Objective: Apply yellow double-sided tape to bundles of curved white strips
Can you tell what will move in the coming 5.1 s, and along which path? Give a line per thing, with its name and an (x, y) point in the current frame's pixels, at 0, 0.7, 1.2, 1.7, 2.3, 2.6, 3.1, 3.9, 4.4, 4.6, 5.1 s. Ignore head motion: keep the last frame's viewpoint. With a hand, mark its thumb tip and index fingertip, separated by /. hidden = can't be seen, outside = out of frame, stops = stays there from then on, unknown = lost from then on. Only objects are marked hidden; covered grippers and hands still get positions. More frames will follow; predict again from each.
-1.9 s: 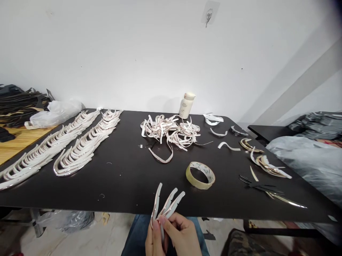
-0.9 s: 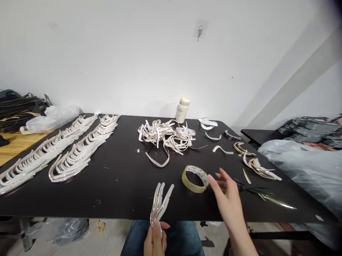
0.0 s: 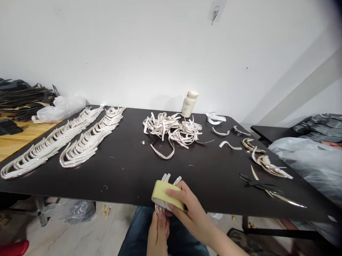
roll of yellow double-sided tape: (168, 197) (178, 194) (166, 192) (175, 193) (169, 187) (165, 182) (162, 194) (159, 199) (164, 193) (169, 189) (168, 188)
bundle of curved white strips: (161, 207) (160, 204) (160, 203) (158, 200) (175, 182) (160, 198) (159, 208) (169, 183) (160, 209) (162, 204) (162, 203)
left hand: (163, 211)/(170, 215) (159, 208)/(166, 208) (160, 208)/(170, 215) (158, 209)/(168, 220) (159, 209)/(167, 217) (159, 208)/(169, 220) (159, 208)/(168, 215) (160, 210)/(161, 208) (160, 210)/(167, 211) (160, 210)/(169, 213) (160, 211)/(169, 213)
right hand: (175, 200)/(167, 190) (180, 196)/(177, 186) (167, 198)/(159, 184) (168, 187)/(168, 173) (141, 189)/(145, 190) (162, 171)/(155, 165) (155, 198)/(148, 193) (151, 198)/(147, 203) (157, 192)/(154, 196) (160, 186)/(156, 188) (162, 179)/(159, 182)

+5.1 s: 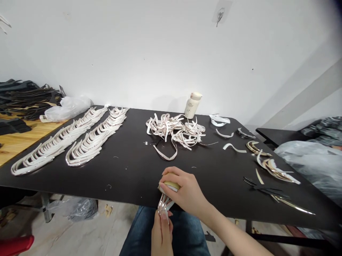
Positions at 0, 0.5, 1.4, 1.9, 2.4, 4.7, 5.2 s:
roll of yellow double-sided tape: (172, 189) (175, 182) (189, 169) (192, 170) (188, 176) (177, 177) (180, 176)
right hand: (165, 180)/(162, 182) (170, 175)/(167, 177) (184, 165)/(180, 163) (188, 164)/(184, 162) (183, 171)/(180, 169) (178, 181)/(174, 177) (177, 178)/(173, 176)

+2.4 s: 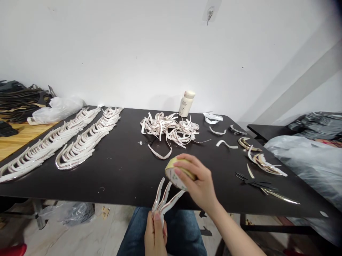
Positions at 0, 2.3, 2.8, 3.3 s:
roll of yellow double-sided tape: (180, 174) (170, 176) (173, 175) (182, 174)
bundle of curved white strips: (164, 201) hidden hidden (167, 207)
right hand: (175, 169)/(172, 168) (171, 180)/(166, 177) (170, 177)/(166, 175) (179, 173)/(174, 169)

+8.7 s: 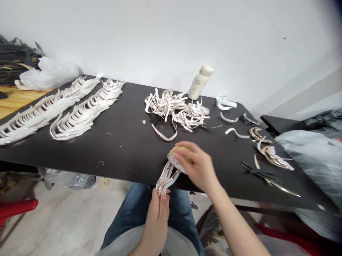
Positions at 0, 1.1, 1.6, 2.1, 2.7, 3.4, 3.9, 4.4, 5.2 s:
roll of yellow double-sided tape: (180, 160) (182, 168) (166, 179) (181, 179) (216, 163) stops
bundle of curved white strips: (167, 178) (165, 181) (160, 189) (162, 184) (165, 183) (162, 205) (174, 213) (164, 186) (168, 184)
left hand: (166, 190)/(169, 192) (166, 190)/(168, 188) (167, 190)/(168, 182) (166, 192)/(167, 187) (166, 203)/(171, 191) (166, 215)/(159, 203) (174, 229)/(164, 239) (168, 203)/(164, 214) (171, 202)/(171, 219)
right hand: (179, 152)/(174, 150) (177, 166)/(171, 163) (162, 182)/(156, 180) (186, 172)/(178, 168) (203, 192)/(192, 187) (176, 232)/(176, 241) (186, 206)/(180, 203) (167, 196)/(159, 206) (171, 192)/(171, 202)

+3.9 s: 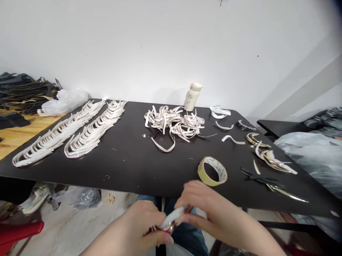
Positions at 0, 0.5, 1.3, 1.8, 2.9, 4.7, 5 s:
roll of yellow double-sided tape: (212, 171) (212, 171) (212, 171) (212, 171) (212, 171) (170, 196) (181, 192)
bundle of curved white strips: (172, 220) (165, 197) (169, 194) (168, 200) (169, 194) (168, 185) (167, 203)
left hand: (172, 235)/(165, 246) (171, 214)/(168, 226) (173, 212)/(174, 230) (167, 207)/(171, 222) (164, 206)/(167, 214) (170, 207)/(175, 213) (170, 207)/(173, 220)
right hand: (181, 212)/(177, 209) (168, 206)/(161, 217) (172, 201)/(173, 213) (172, 205)/(168, 209) (167, 203)/(166, 211) (173, 201)/(162, 191) (178, 198)/(171, 186)

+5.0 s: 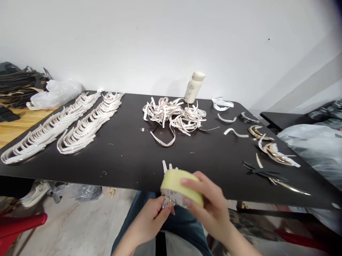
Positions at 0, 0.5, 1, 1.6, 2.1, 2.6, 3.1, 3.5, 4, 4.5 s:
roll of yellow double-sided tape: (182, 189) (172, 195) (171, 205) (185, 189) (182, 187) (183, 184) (174, 183) (176, 179) (179, 180) (179, 178)
bundle of curved white strips: (167, 199) (170, 179) (172, 181) (169, 195) (170, 197) (170, 196) (170, 198) (171, 197) stops
left hand: (171, 203)/(173, 216) (171, 203)/(177, 212) (174, 207)/(177, 209) (173, 204)/(177, 217) (173, 206)/(173, 223) (171, 203)/(177, 215) (173, 205)/(178, 218) (172, 207)/(180, 211) (175, 212)/(180, 220) (178, 216)/(179, 226)
right hand: (179, 195)/(171, 184) (174, 199)/(165, 190) (174, 207)/(163, 198) (183, 192)/(177, 184) (178, 188)/(172, 180) (179, 183)/(172, 175) (175, 182)/(168, 175) (175, 177)/(170, 169) (177, 179)/(171, 170) (175, 177)/(169, 168)

